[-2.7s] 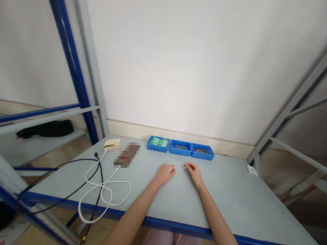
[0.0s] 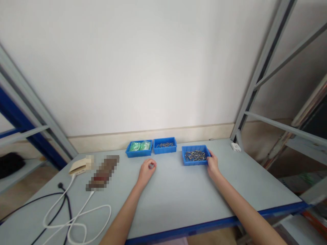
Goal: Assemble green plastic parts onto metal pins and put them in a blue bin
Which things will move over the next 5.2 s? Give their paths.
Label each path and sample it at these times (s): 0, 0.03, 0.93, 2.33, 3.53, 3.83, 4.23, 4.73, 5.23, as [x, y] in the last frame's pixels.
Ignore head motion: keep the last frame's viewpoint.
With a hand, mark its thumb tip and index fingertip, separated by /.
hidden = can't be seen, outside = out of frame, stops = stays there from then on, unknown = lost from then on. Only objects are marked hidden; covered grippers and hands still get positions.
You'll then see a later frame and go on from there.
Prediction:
blue plastic bin: [196, 155] [195, 156] [162, 160] [159, 157] [183, 143] [207, 145] [194, 145] [192, 145] [192, 145]
pile of metal pins: [196, 156] [195, 157] [160, 163] [165, 178] stops
left hand: [156, 166]/[157, 166] [157, 166]/[157, 166] [150, 161]/[147, 152] [150, 169]/[152, 159] [149, 164]/[150, 155] [159, 166]/[161, 161] [157, 165]/[161, 163] [154, 163]/[161, 164] [150, 159]/[155, 158]
right hand: [207, 159]/[204, 151] [207, 159]/[204, 151] [170, 157]/[172, 151] [166, 160]/[167, 155] [192, 146]/[194, 147] [218, 148]/[219, 150] [205, 143]/[206, 146] [174, 141]/[176, 140] [176, 146]/[178, 143]

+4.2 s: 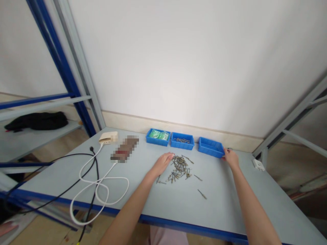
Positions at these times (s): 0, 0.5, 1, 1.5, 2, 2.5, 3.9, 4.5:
blue plastic bin: [182, 141] [182, 141] [185, 144] [178, 146] [179, 144] [180, 146] [184, 143] [185, 143]
pile of metal pins: [182, 140] [182, 140] [185, 143] [178, 148] [180, 154] [182, 164] stops
left hand: [173, 156]/[175, 155] [172, 153]/[176, 156] [168, 148]/[171, 148] [171, 148]/[166, 138] [173, 152]/[167, 140] [172, 155]/[169, 143] [179, 161]/[178, 153] [170, 167]/[161, 156]
right hand: [224, 149]/[223, 152] [192, 138]/[194, 137] [192, 143]/[195, 140] [188, 147]/[190, 142] [184, 152]/[187, 144] [186, 150]/[187, 143] [196, 138]/[195, 133] [195, 206]/[210, 182]

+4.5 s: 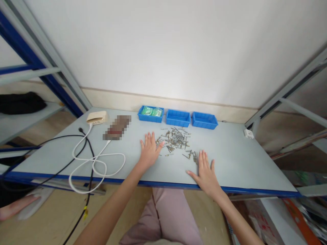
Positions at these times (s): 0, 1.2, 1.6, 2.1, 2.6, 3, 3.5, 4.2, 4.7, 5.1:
blue plastic bin: [151, 114] [151, 114] [151, 114] [151, 114] [151, 114] [151, 114] [152, 114] [148, 116] [156, 119] [159, 121]
pile of metal pins: [176, 140] [176, 140] [183, 141] [178, 138] [179, 140] [179, 138] [180, 139] [186, 137] stops
pile of metal pins: [177, 138] [175, 138] [183, 139] [178, 136] [179, 138] [179, 136] [180, 138] [185, 135] stops
pile of green plastic bags: [152, 112] [152, 112] [152, 112] [152, 112] [152, 112] [152, 112] [152, 111] [149, 114] [157, 123] [159, 146]
left hand: [163, 142]/[154, 132] [177, 133]/[173, 128] [186, 149]/[180, 132] [191, 149]/[191, 138] [161, 137]/[156, 128] [177, 133]/[167, 127] [147, 117]/[139, 112] [137, 117]/[137, 118] [145, 121]/[146, 116] [151, 125]/[155, 122]
right hand: [188, 171]/[201, 152] [182, 131]/[182, 127] [182, 125]/[180, 118] [190, 122]/[188, 122] [188, 134]/[191, 124] [183, 131]/[188, 126] [190, 132]/[191, 127] [189, 133]/[188, 127] [178, 138]/[172, 138] [171, 139]/[167, 131]

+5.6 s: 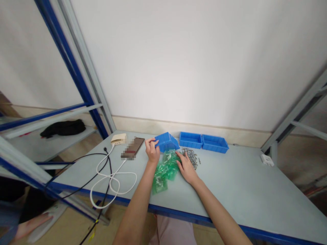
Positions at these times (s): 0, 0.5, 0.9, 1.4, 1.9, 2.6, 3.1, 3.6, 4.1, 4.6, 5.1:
blue plastic bin: [167, 142] [161, 134] [164, 137] [168, 137] stops
pile of green plastic bags: [166, 171] [166, 171] [166, 171] [166, 171] [165, 166] [166, 155] stops
left hand: [156, 143]/[158, 143] [149, 134]/[151, 131] [154, 134]/[153, 135] [158, 134]/[157, 135] [168, 195]/[166, 169] [169, 142]/[172, 139] [176, 146]/[181, 147] [185, 151]/[185, 148] [189, 155]/[188, 157] [186, 151]/[184, 155] [186, 150]/[185, 154]
right hand: [178, 162]/[175, 152] [178, 162]/[175, 155] [178, 162]/[174, 159] [180, 160]/[174, 158] [171, 177]/[170, 163] [196, 155]/[196, 155] [187, 161]/[186, 158] [190, 156]/[190, 158] [193, 150]/[193, 153] [191, 151]/[189, 154] [192, 150]/[190, 154]

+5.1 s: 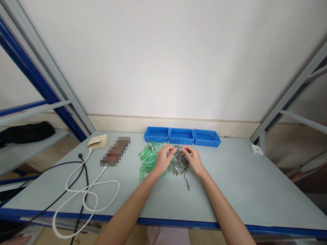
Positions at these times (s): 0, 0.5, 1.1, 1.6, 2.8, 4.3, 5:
metal pin: [178, 149] [179, 149] [179, 150] [207, 133] [209, 139] stops
right hand: [183, 149]/[181, 152] [182, 149]/[181, 150] [183, 149]/[183, 157] [205, 128]/[209, 135] [180, 154]/[180, 157] [183, 152]/[183, 158] [189, 151]/[192, 153]

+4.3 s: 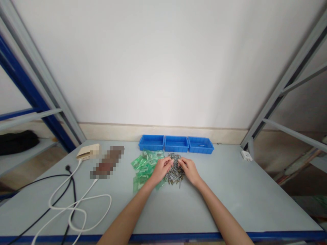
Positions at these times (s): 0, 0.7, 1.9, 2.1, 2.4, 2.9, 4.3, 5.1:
left hand: [174, 161]/[172, 168] [172, 159]/[172, 167] [174, 162]/[173, 166] [173, 160]/[171, 167] [173, 160]/[172, 164] [172, 159]/[171, 165] [169, 156]/[170, 166] [171, 158]/[170, 165]
right hand: [178, 161]/[178, 167] [184, 160]/[187, 161] [179, 159]/[179, 163] [179, 159]/[180, 168] [179, 159]/[178, 163] [178, 159]/[178, 165] [180, 156]/[181, 159] [174, 158]/[175, 164]

